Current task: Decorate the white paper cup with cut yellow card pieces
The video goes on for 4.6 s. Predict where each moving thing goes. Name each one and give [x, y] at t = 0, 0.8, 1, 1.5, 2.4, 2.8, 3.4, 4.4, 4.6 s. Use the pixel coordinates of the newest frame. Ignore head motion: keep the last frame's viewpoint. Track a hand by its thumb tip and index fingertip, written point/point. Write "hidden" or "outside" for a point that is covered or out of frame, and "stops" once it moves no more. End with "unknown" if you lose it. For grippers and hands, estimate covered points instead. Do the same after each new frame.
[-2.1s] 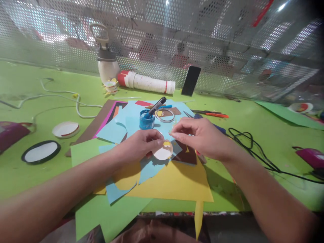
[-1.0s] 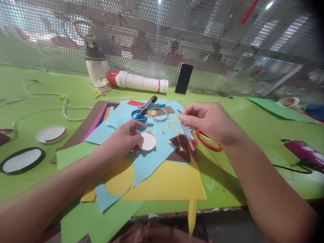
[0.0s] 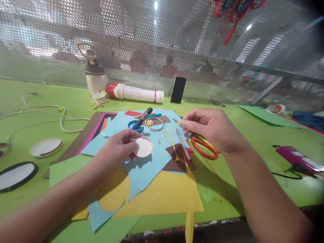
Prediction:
white paper cup base disc: [144, 147] [150, 156] [153, 156] [155, 158] [154, 160] stops
small yellow card piece: [180, 124] [164, 142] [160, 147] [158, 148] [157, 151] stops
left hand: [141, 147]/[142, 140] [151, 154]/[151, 148] [152, 154]/[152, 147] [154, 154]/[154, 149] [154, 152]/[155, 153] stops
right hand: [182, 124]/[183, 127] [167, 142]/[169, 146] [164, 147]/[165, 151] [160, 147]/[161, 150] [161, 149]/[163, 153] [161, 149]/[163, 154] [159, 149]/[163, 154] [164, 138]/[168, 143] [160, 146]/[164, 149]

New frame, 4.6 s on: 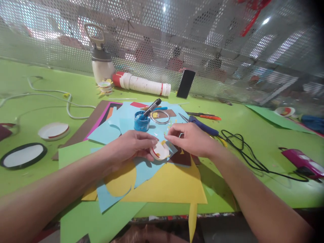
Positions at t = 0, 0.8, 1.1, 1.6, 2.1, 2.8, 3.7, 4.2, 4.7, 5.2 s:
white paper cup base disc: [160, 151] [160, 150] [160, 150] [160, 149] [160, 149] [160, 150] [161, 141] [163, 135] [161, 128] [158, 130]
left hand: [161, 143]/[162, 146] [160, 144]/[161, 145] [160, 144]/[161, 145] [160, 144]/[161, 144] [159, 143]/[161, 143] [160, 145]/[161, 144] [148, 125]/[156, 128] [159, 137]/[161, 137] [158, 130]/[157, 132] [157, 132]/[156, 136]
right hand: [168, 137]/[170, 141] [165, 141]/[168, 146] [165, 140]/[168, 145] [165, 139]/[169, 144] [163, 142]/[165, 144] [163, 143]/[166, 148] [164, 135]/[165, 133] [167, 131]/[168, 129] [173, 122]/[174, 131] [161, 142]/[157, 144]

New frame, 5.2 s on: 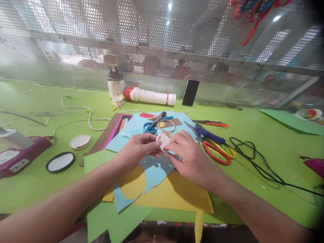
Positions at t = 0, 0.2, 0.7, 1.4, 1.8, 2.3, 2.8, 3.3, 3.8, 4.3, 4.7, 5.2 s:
white paper cup base disc: [164, 141] [164, 142] [163, 143] [164, 144] [166, 146] [163, 144] [159, 139] [146, 130] [158, 153] [160, 159] stops
silver pen: hidden hidden hidden hidden hidden hidden [194, 147] [194, 147] [194, 147] [194, 147] [195, 147] [224, 142]
left hand: [163, 143]/[162, 146] [163, 144]/[162, 147] [164, 144]/[162, 148] [163, 145]/[162, 149] [161, 145]/[162, 149] [160, 143]/[160, 147] [153, 136]/[157, 132] [141, 127]/[144, 123] [153, 149]/[157, 148] unknown
right hand: [167, 152]/[163, 153] [167, 150]/[166, 156] [166, 151]/[166, 157] [172, 149]/[171, 155] [180, 142]/[179, 148] [173, 147]/[171, 151] [207, 115]/[204, 117] [196, 133]/[193, 138] [208, 135]/[204, 138] [211, 146]/[204, 149] [201, 144]/[207, 150] [238, 148]/[236, 151]

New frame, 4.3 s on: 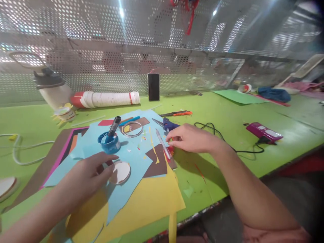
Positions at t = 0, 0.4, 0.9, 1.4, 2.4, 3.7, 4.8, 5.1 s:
silver pen: [163, 143] [163, 144] [186, 131] [182, 144] [171, 147] hidden hidden [175, 148]
right hand: [174, 141]/[170, 145] [166, 141]/[173, 144] [197, 135]/[197, 138] [191, 149]/[189, 149] [180, 171]/[174, 165] [158, 153]/[156, 156] [151, 152]/[148, 155] [130, 139]/[126, 135]

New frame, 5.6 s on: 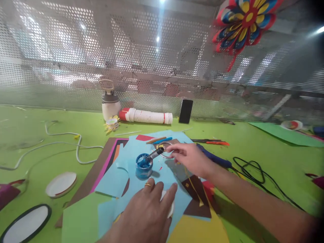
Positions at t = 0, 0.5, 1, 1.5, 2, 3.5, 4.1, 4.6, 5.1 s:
white paper cup base disc: [169, 205] [169, 205] [169, 205] [169, 205] [169, 205] [176, 183] [188, 173] [174, 197] [177, 201]
left hand: [166, 216]/[175, 190] [165, 205]/[173, 179] [164, 209]/[171, 176] [159, 207]/[166, 170] [163, 211]/[168, 172] [153, 175]/[159, 163] [135, 158]/[137, 158] [83, 221]/[86, 211] outside/[152, 223]
right hand: [172, 155]/[166, 153] [223, 149]/[217, 148] [222, 147]/[221, 153] [220, 132]/[218, 134] [187, 183]/[189, 188] [184, 186]/[183, 181] [194, 168]/[191, 161] [180, 187]/[176, 174] [185, 188]/[182, 180]

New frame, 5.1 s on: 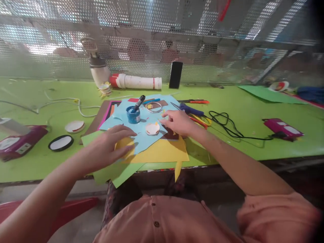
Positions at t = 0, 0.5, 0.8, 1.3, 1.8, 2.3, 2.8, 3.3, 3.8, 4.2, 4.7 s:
yellow card sheet: [158, 151] [158, 151] [169, 150] [167, 140] [163, 133] [159, 129] [159, 130] [167, 144] [169, 150] [169, 149] [165, 150]
pointed yellow card strip: [178, 171] [177, 174] [185, 160] [199, 135] [202, 156] [201, 154] [182, 156] [181, 162] [180, 171] [177, 169] [174, 167]
left hand: [133, 145]/[136, 137] [158, 162]/[162, 160] [166, 166]/[171, 154] [162, 147]/[161, 149] [159, 140]/[157, 143] [156, 137]/[151, 141] [157, 138]/[154, 141] [163, 150]/[164, 151] [165, 160]/[164, 161] [165, 159]/[166, 154] [161, 168]/[164, 171]
right hand: [161, 123]/[161, 120] [184, 178]/[176, 171] [186, 165]/[179, 164] [197, 139]/[197, 142] [210, 170]/[202, 166] [208, 164]/[198, 164] [187, 166]/[176, 164] [194, 173]/[185, 165] [186, 172]/[177, 168] [190, 158]/[183, 153] [179, 169]/[172, 162]

